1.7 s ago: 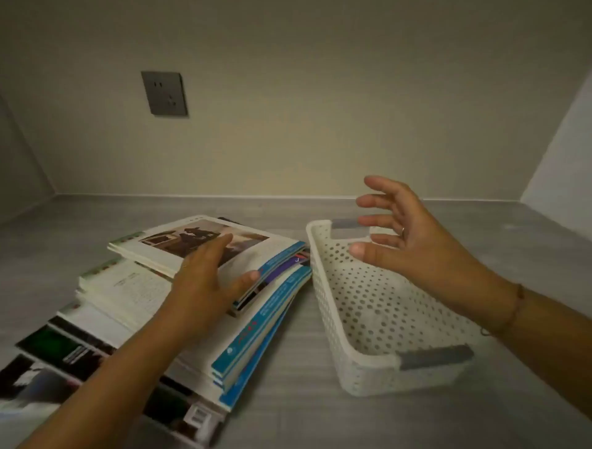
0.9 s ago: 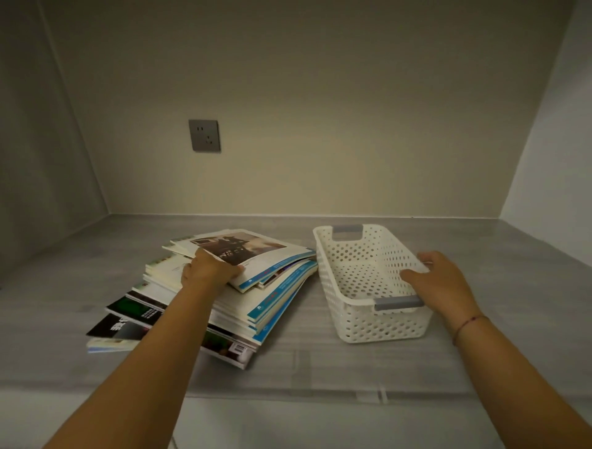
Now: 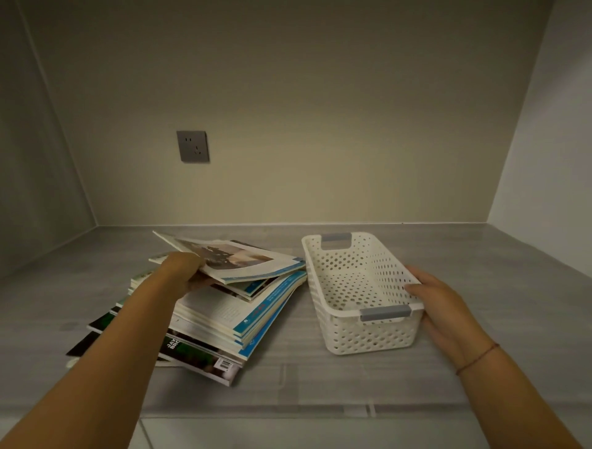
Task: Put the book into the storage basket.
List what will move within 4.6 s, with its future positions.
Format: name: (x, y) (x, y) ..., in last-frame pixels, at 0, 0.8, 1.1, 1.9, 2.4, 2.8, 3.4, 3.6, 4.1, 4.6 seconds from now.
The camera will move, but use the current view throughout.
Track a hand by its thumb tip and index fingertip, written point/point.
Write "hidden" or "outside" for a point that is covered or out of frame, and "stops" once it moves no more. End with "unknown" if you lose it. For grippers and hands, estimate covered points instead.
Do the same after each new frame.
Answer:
white magazine with green mountain cover: (229, 258) (263, 172) (367, 178) (413, 214) (411, 217) (407, 219) (399, 221) (402, 221) stops
second white magazine with green mountain cover: (236, 285) (236, 285) (236, 285) (236, 285) (236, 285) (236, 285) (226, 260) (228, 266) (229, 274) (216, 279)
left hand: (202, 265)/(205, 265) (273, 199)/(260, 186) (352, 240)/(341, 209) (432, 296)/(421, 257) (413, 291)/(401, 245) (401, 288)/(407, 242) (253, 267)/(197, 258) (244, 279)/(190, 268) (217, 280)/(158, 282) (194, 281)/(176, 285)
right hand: (405, 287)/(392, 266) (395, 279)/(390, 265) (398, 268)/(401, 249) (402, 263)/(401, 237) (400, 263)/(402, 240) (411, 241)/(405, 231) (409, 243)/(403, 236) stops

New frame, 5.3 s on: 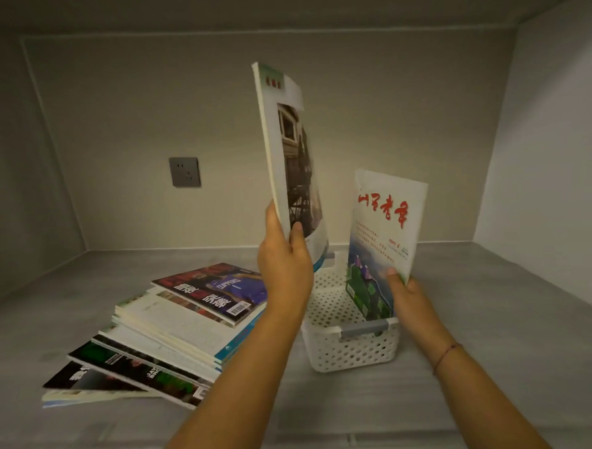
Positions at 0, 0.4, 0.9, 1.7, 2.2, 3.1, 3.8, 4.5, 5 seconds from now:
white magazine with green mountain cover: (382, 243) (400, 241) (411, 214) hidden hidden hidden hidden hidden hidden
second white magazine with green mountain cover: (294, 171) (370, 225) (378, 240) (373, 238) (388, 244) (383, 245) (382, 245) (381, 245) (376, 245)
NBA magazine with Clippers jersey and white cover: (213, 289) (213, 289) (213, 289) (213, 289) (213, 289) (207, 309) (207, 299) (266, 219) (333, 243)
left hand: (299, 221)/(277, 197) (347, 259)/(351, 239) (390, 299)/(380, 254) (387, 296)/(377, 238) (286, 270)/(277, 252) (186, 311)/(150, 324) (183, 306)/(184, 305) (285, 235)/(281, 226) (347, 267)/(344, 248)
right hand: (386, 265)/(381, 253) (392, 261)/(381, 251) (372, 265)/(374, 240) (376, 262)/(377, 242) (391, 263)/(388, 253) (390, 262)/(390, 252) (387, 261)/(387, 251) (383, 262)/(380, 250) (379, 260)/(373, 243)

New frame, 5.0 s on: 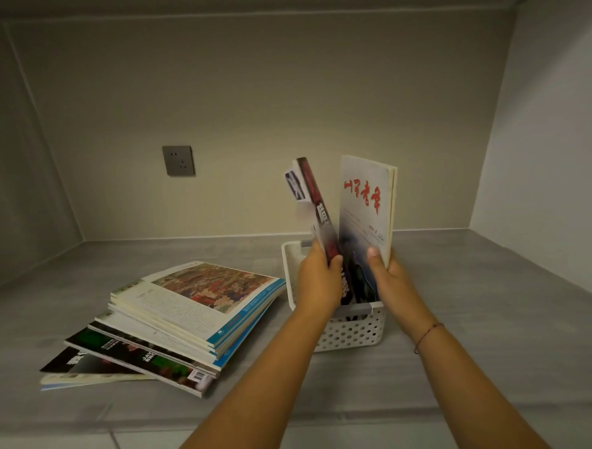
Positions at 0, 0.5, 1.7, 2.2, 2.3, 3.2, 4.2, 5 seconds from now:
NBA magazine with Clippers jersey and white cover: (320, 227) (373, 231) (374, 233) (375, 234) (375, 233) (376, 233) hidden hidden
white and pink magazine: (198, 296) (198, 296) (199, 302) (204, 294) (203, 295) (309, 215) (369, 233) (363, 236)
white magazine with brown landscape cover: hidden hidden hidden hidden hidden (199, 301) (199, 301) (193, 312)
left hand: (338, 253)/(335, 234) (368, 293)/(367, 245) (181, 300)/(128, 307) (177, 295)/(168, 297) (176, 295)/(170, 291) (319, 239)/(312, 216) (345, 277)/(341, 247) (168, 314)/(134, 319)
right hand: (369, 246)/(364, 229) (351, 266)/(365, 233) (369, 254)/(372, 237) (368, 255)/(368, 239) (368, 255)/(366, 240) (365, 255)/(370, 232) (361, 265)/(372, 236) (361, 264)/(371, 238)

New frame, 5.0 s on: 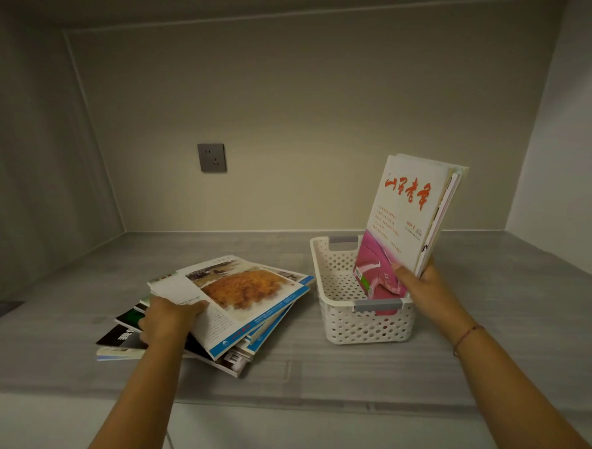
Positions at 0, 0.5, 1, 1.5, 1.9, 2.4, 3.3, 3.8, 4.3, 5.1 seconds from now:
white and pink magazine: (400, 230) (399, 230) (400, 228) (421, 218) hidden hidden hidden hidden hidden hidden
white magazine with brown landscape cover: (228, 299) (234, 257) (340, 206) (394, 226) (397, 229) stops
white and purple magazine: hidden hidden (234, 289) (234, 289) (234, 289) (234, 289) (232, 292) (232, 294) (234, 295) (270, 178)
left hand: (204, 301)/(174, 304) (219, 238)/(214, 230) (338, 220)/(345, 219) (393, 283)/(397, 261) (384, 291)/(389, 267) (406, 292)/(404, 252) (212, 299)/(155, 301) (215, 297)/(161, 300) (200, 298)/(181, 302) (280, 191)/(282, 188)
right hand: (392, 260)/(402, 235) (391, 260)/(402, 232) (392, 256)/(399, 232) (392, 261)/(392, 235) (390, 263)/(393, 233) (381, 269)/(394, 233) (387, 268)/(399, 236) stops

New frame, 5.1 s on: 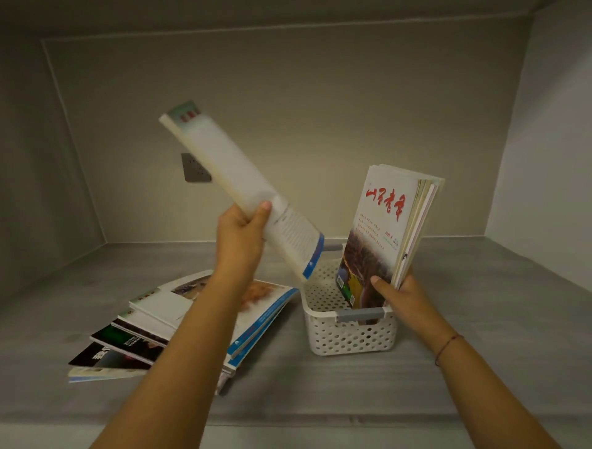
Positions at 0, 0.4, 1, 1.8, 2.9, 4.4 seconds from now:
white and purple magazine: (248, 190) (312, 220) (381, 235) (382, 237) (381, 237) hidden
second white magazine with brown landscape cover: (239, 305) (239, 305) (239, 305) (215, 309) (216, 228) (383, 236)
left hand: (261, 202)/(263, 198) (341, 242)/(341, 241) (383, 296)/(385, 266) (204, 299)/(142, 306) (207, 219)/(211, 221) (377, 294)/(377, 275)

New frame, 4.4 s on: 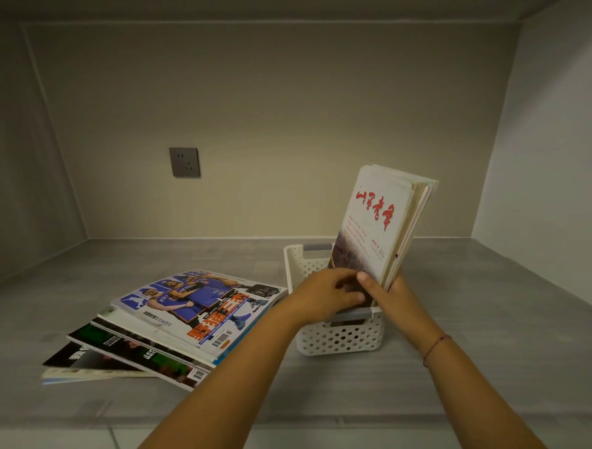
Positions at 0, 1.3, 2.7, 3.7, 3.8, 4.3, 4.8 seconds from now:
blue NBA magazine: (199, 307) (176, 315) (333, 206) (368, 236) (365, 236) (357, 234) (368, 236)
left hand: (365, 294)/(365, 275) (151, 320)/(129, 330) (333, 230)/(328, 214) (349, 297)/(360, 264) (357, 313)/(361, 260) (377, 302)/(358, 230) (374, 304)/(370, 248)
right hand: (356, 273)/(368, 242) (357, 272)/(371, 244) (358, 270)/(370, 240) (357, 279)/(369, 245) (351, 284)/(363, 244) (351, 279)/(365, 243) (356, 281)/(372, 246)

